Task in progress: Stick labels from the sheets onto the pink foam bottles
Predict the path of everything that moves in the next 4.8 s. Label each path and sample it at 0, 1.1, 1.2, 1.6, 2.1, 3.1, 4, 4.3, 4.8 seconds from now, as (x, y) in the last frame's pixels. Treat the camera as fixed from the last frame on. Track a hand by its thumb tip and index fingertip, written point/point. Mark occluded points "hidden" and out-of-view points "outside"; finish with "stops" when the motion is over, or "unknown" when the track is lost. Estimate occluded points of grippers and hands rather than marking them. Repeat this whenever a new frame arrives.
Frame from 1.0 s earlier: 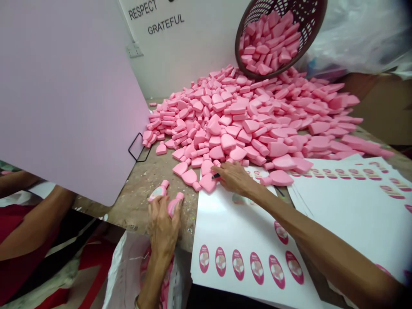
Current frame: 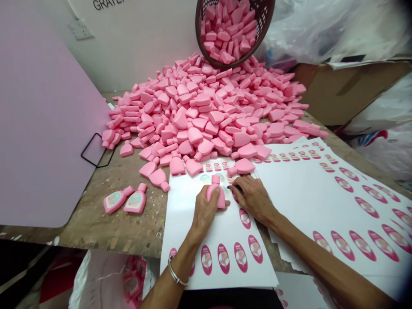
black tweezers: (234, 187) (237, 194) (235, 194) (236, 194) (255, 192) (233, 200) (264, 174) (236, 176) (225, 189)
pink foam bottle: (216, 195) (215, 203) (216, 203) (215, 202) (211, 201) (209, 204) (156, 206) (143, 206) (137, 212)
pink foam bottle: (243, 167) (243, 167) (243, 167) (243, 167) (243, 167) (243, 167) (243, 167) (243, 164) (195, 204)
pale green label sticker: hidden hidden hidden hidden (232, 189) (210, 204) (154, 208) (138, 209) (135, 213)
left hand: (222, 187)/(221, 188) (222, 195)/(221, 197) (221, 194)/(221, 196) (220, 193)/(220, 195) (209, 190)/(217, 194) (205, 193)/(219, 193) unknown
right hand: (233, 187)/(234, 189) (231, 195)/(234, 195) (231, 195)/(235, 196) (230, 195)/(233, 193) (239, 189)/(242, 189) (222, 200)/(219, 195) (252, 179)/(252, 165) (241, 178)/(236, 177) (217, 189)/(220, 190)

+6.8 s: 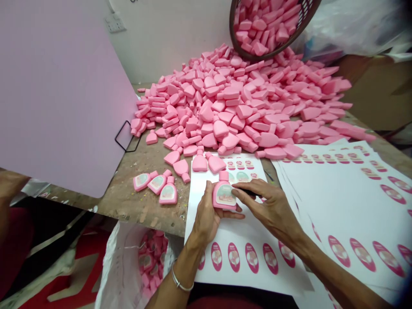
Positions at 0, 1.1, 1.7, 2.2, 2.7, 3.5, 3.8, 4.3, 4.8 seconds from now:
black tweezers: (247, 193) (263, 177) (271, 168) (266, 154) (257, 170) (256, 174) (256, 174) (256, 174) (272, 182)
pink foam bottle: (225, 193) (226, 196) (180, 195) (164, 193) stops
pink foam bottle: (275, 153) (275, 153) (275, 153) (275, 146) (228, 183) (233, 180) stops
pale green label sticker: (225, 195) (226, 198) (182, 198) (163, 192) stops
left hand: (211, 180)/(231, 185) (231, 198)/(234, 192) (183, 189)/(183, 190) (211, 188)/(210, 182) (235, 175)/(234, 178) (240, 171)/(238, 175) (240, 171)/(237, 175) (239, 171)/(237, 174) (225, 170)/(240, 176)
right hand: (236, 190)/(232, 187) (239, 183)/(245, 169) (265, 168)/(265, 161) (261, 157)/(265, 156) (253, 168)/(254, 170) (255, 172)/(255, 175) (250, 175)/(254, 175) (249, 175)/(254, 174) (256, 178)/(251, 176)

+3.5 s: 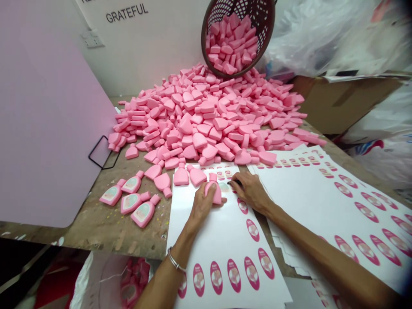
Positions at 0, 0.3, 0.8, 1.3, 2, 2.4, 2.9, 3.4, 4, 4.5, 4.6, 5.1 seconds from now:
black tweezers: (234, 183) (234, 183) (234, 183) (245, 192) (237, 200) (238, 199) (234, 183) (250, 190) (204, 173) (227, 185) (222, 186) (222, 189)
pink foam bottle: (213, 191) (214, 191) (214, 191) (212, 195) (211, 202) (212, 202) (217, 204) (209, 204) (143, 216) (152, 218) stops
pink foam bottle: (197, 176) (197, 176) (197, 176) (197, 176) (197, 176) (197, 176) (197, 176) (197, 176) (199, 177) (203, 202) stops
pale green label sticker: (223, 186) (223, 186) (224, 186) (221, 193) (212, 203) (214, 203) (218, 207) (209, 206) (174, 214) (151, 219) stops
left hand: (218, 182)/(218, 185) (218, 183)/(217, 185) (217, 182)/(217, 185) (202, 183)/(218, 188) (194, 188)/(217, 191) (210, 196)/(219, 192) (222, 207)/(223, 196) (210, 204)/(215, 201) (170, 202)/(171, 197) (207, 192)/(207, 195) (208, 190)/(208, 193) (204, 192)/(205, 193)
right hand: (233, 181)/(234, 184) (229, 184)/(233, 184) (228, 184)/(233, 183) (230, 190)/(227, 187) (221, 199)/(217, 194) (222, 199)/(219, 196) (218, 191)/(226, 171) (231, 199)/(235, 180) (194, 186)/(203, 176) (224, 184)/(225, 185) (221, 184)/(223, 185) (217, 191)/(219, 189)

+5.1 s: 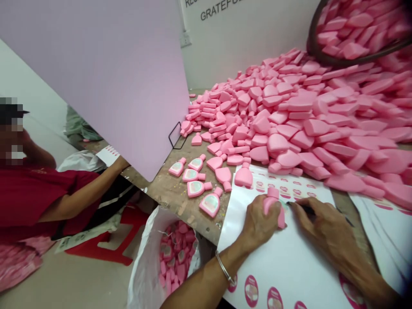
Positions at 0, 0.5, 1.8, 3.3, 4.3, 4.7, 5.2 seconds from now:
black tweezers: (303, 208) (302, 211) (297, 205) (323, 223) (342, 210) (296, 192) (267, 172)
pink foam bottle: (274, 209) (274, 208) (279, 207) (282, 210) (292, 222) (221, 196) (194, 186)
pale green label sticker: (285, 205) (285, 205) (285, 205) (280, 212) (291, 224) (225, 198) (194, 185)
left hand: (281, 202)/(277, 203) (279, 202)/(276, 202) (284, 199)/(279, 204) (265, 189)/(292, 200) (306, 225)/(309, 219) (226, 186)/(226, 191) (240, 179)/(236, 173)
right hand: (294, 207)/(296, 206) (293, 207)/(295, 206) (294, 203)/(299, 207) (299, 212)/(291, 205) (299, 211)/(307, 190) (277, 191)/(283, 184) (253, 174)/(271, 184)

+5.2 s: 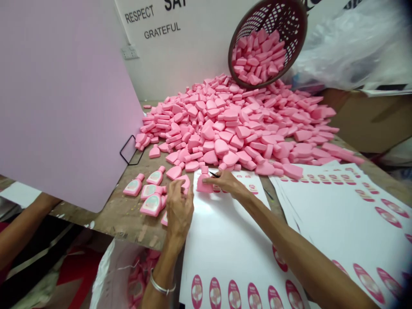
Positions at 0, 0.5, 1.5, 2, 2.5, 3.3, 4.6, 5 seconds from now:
black tweezers: (214, 174) (282, 234) outside (294, 252) (291, 259) (280, 261) (305, 262) (298, 253)
pink foam bottle: (205, 182) (225, 218) (237, 224) (250, 246) (258, 256) (257, 255) (255, 253) (250, 245)
white label sheet: (237, 242) (242, 243) (389, 249) (369, 237) stops
pale green label sticker: hidden hidden (268, 260) (268, 260) (268, 260) (268, 260) (273, 251) (263, 244)
left hand: (192, 186)/(189, 180) (232, 210)/(233, 215) (245, 219)/(240, 218) (258, 239)/(254, 239) (263, 249)/(259, 246) (263, 249)/(259, 245) (261, 247)/(257, 241) (236, 230)/(250, 232)
right hand: (204, 179)/(219, 184) (269, 237)/(278, 224) outside (289, 251)/(285, 248) (282, 256)/(282, 257) (277, 260)/(282, 262) (286, 254)/(293, 260) (277, 248)/(274, 242)

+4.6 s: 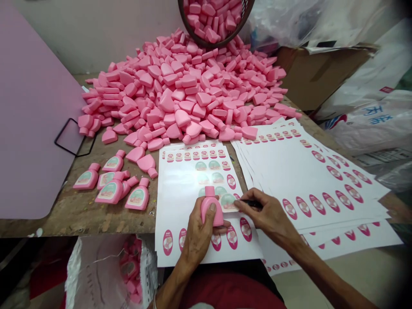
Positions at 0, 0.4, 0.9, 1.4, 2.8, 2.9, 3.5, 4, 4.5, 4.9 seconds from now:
black tweezers: (251, 203) (243, 198) (230, 203) (228, 203) (234, 165) (226, 140) (225, 193) (220, 200) (225, 209) (220, 209)
pink foam bottle: (211, 209) (208, 203) (204, 202) (204, 202) (153, 191) (122, 184) (105, 187) stops
pink foam bottle: hidden hidden hidden hidden hidden hidden (204, 215) (189, 209) (194, 218) (194, 218)
pale green label sticker: (229, 203) (217, 199) (206, 203) (205, 203) (157, 194) (127, 186) (103, 185) stops
left hand: (216, 202)/(216, 199) (194, 194)/(210, 193) (186, 193)/(208, 188) (185, 193)/(207, 187) (150, 185)/(157, 184) (122, 178)/(125, 180) (205, 196)/(214, 202) (195, 198)/(199, 200) (200, 210)/(201, 212) (199, 210)/(200, 210)
right hand: (237, 202)/(243, 205) (227, 199)/(227, 195) (215, 204)/(213, 197) (215, 203)/(213, 196) (217, 170)/(220, 161) (216, 145)/(222, 139) (223, 197)/(217, 190) (219, 202)/(218, 200) (219, 206)/(219, 208) (215, 208)/(219, 208)

